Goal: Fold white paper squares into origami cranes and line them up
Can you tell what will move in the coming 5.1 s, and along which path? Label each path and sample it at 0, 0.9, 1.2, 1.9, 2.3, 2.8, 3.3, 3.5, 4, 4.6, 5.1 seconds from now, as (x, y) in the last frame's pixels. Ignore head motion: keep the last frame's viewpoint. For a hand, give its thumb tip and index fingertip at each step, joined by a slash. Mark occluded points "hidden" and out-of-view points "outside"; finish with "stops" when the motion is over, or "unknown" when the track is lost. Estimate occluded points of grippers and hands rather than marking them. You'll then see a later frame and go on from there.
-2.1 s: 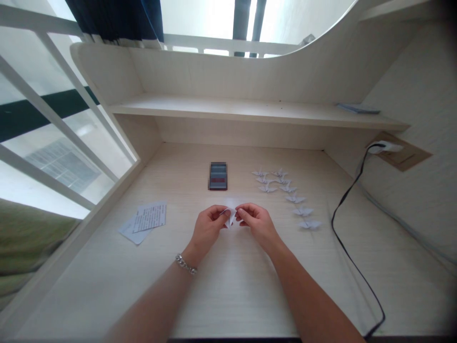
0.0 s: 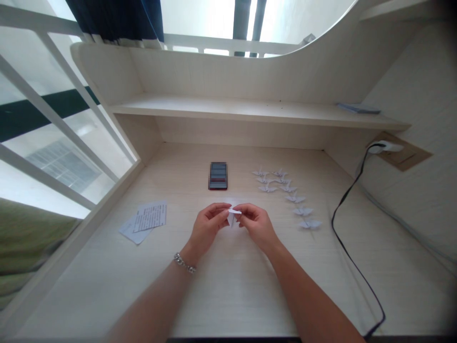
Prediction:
partly folded white paper crane: (233, 215) (232, 218) (233, 217) (235, 218) (236, 216) (234, 217) (233, 216) (232, 216) (232, 216) (235, 225) (236, 227)
left hand: (229, 214)/(231, 207) (232, 222)/(232, 213) (226, 213)/(230, 209) (229, 217)/(232, 211) (231, 218)/(231, 213) (232, 216)/(233, 212) (232, 213)/(231, 215) (232, 213)/(231, 213) (234, 215)/(232, 218) (238, 220)/(237, 224) (238, 220)/(239, 225)

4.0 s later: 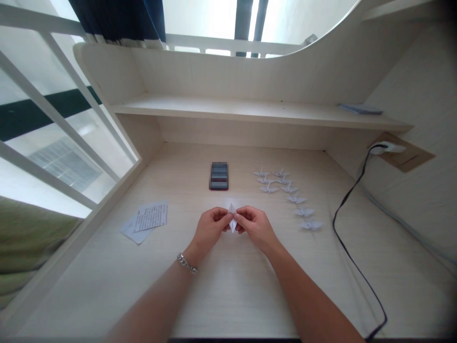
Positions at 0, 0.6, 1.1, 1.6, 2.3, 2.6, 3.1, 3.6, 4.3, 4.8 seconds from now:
partly folded white paper crane: (233, 216) (236, 225) (237, 227) (235, 227) (235, 228) (234, 229) (233, 217) stops
left hand: (235, 215)/(233, 218) (239, 221)/(238, 225) (239, 220)/(240, 226) (239, 222)/(239, 226) (239, 226)/(237, 228) (240, 225)/(237, 229) (233, 215)/(234, 215) (236, 218)/(232, 210) (239, 220)/(234, 208) (238, 219)/(234, 212)
right hand: (235, 215)/(233, 216) (237, 215)/(234, 217) (237, 215)/(235, 216) (236, 217)/(234, 217) (242, 209)/(235, 213) (236, 217)/(235, 221) (236, 216)/(236, 216) (237, 214)/(236, 213) (239, 211)/(240, 210) (240, 210)/(241, 210)

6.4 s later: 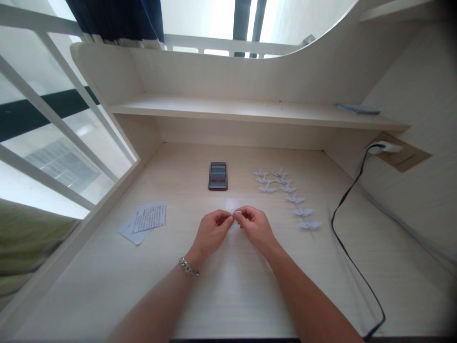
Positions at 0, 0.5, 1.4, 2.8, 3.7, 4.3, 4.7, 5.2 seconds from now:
partly folded white paper crane: (233, 216) (236, 218) (235, 216) (227, 208) (228, 206) (229, 208) stops
left hand: (235, 218)/(236, 221) (235, 221)/(236, 228) (234, 218)/(233, 220) (228, 213)/(226, 209) (227, 213)/(225, 209) (227, 215)/(225, 211) (230, 215)/(227, 211) (230, 214)/(226, 204)

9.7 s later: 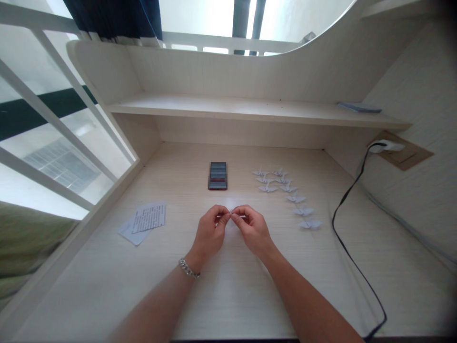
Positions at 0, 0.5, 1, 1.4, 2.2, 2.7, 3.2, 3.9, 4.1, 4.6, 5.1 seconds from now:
right hand: (234, 215)/(232, 216) (234, 215)/(231, 214) (234, 215)/(232, 213) (234, 216)/(235, 214) (235, 215)/(237, 207) (232, 217)/(232, 218) (229, 219)/(230, 225) (229, 220)/(229, 229) (230, 222)/(233, 231) (230, 217)/(232, 225) (234, 214)/(232, 218)

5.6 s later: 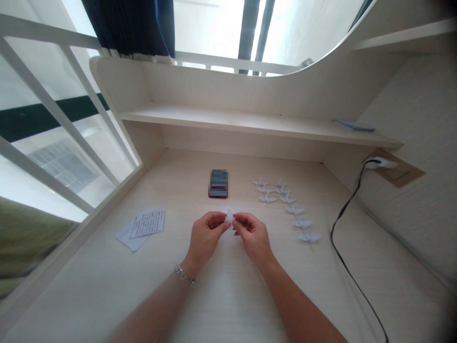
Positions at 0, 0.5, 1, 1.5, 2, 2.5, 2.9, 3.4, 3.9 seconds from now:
partly folded white paper crane: (229, 216) (229, 217) (230, 217) (230, 219) (230, 220) (231, 229) (230, 229) (229, 222) (225, 220)
left hand: (230, 224)/(226, 217) (230, 225)/(226, 218) (230, 225)/(227, 215) (230, 226)/(228, 222) (231, 225)/(231, 216) (229, 221)/(233, 218) (228, 220)/(230, 220) (228, 226)/(228, 222) (221, 218)/(219, 213)
right hand: (235, 222)/(234, 217) (234, 224)/(234, 219) (234, 223)/(235, 218) (234, 223)/(234, 219) (234, 223)/(233, 221) (233, 226)/(234, 223) (233, 226)/(233, 224) (230, 224)/(233, 228) (234, 223)/(233, 229)

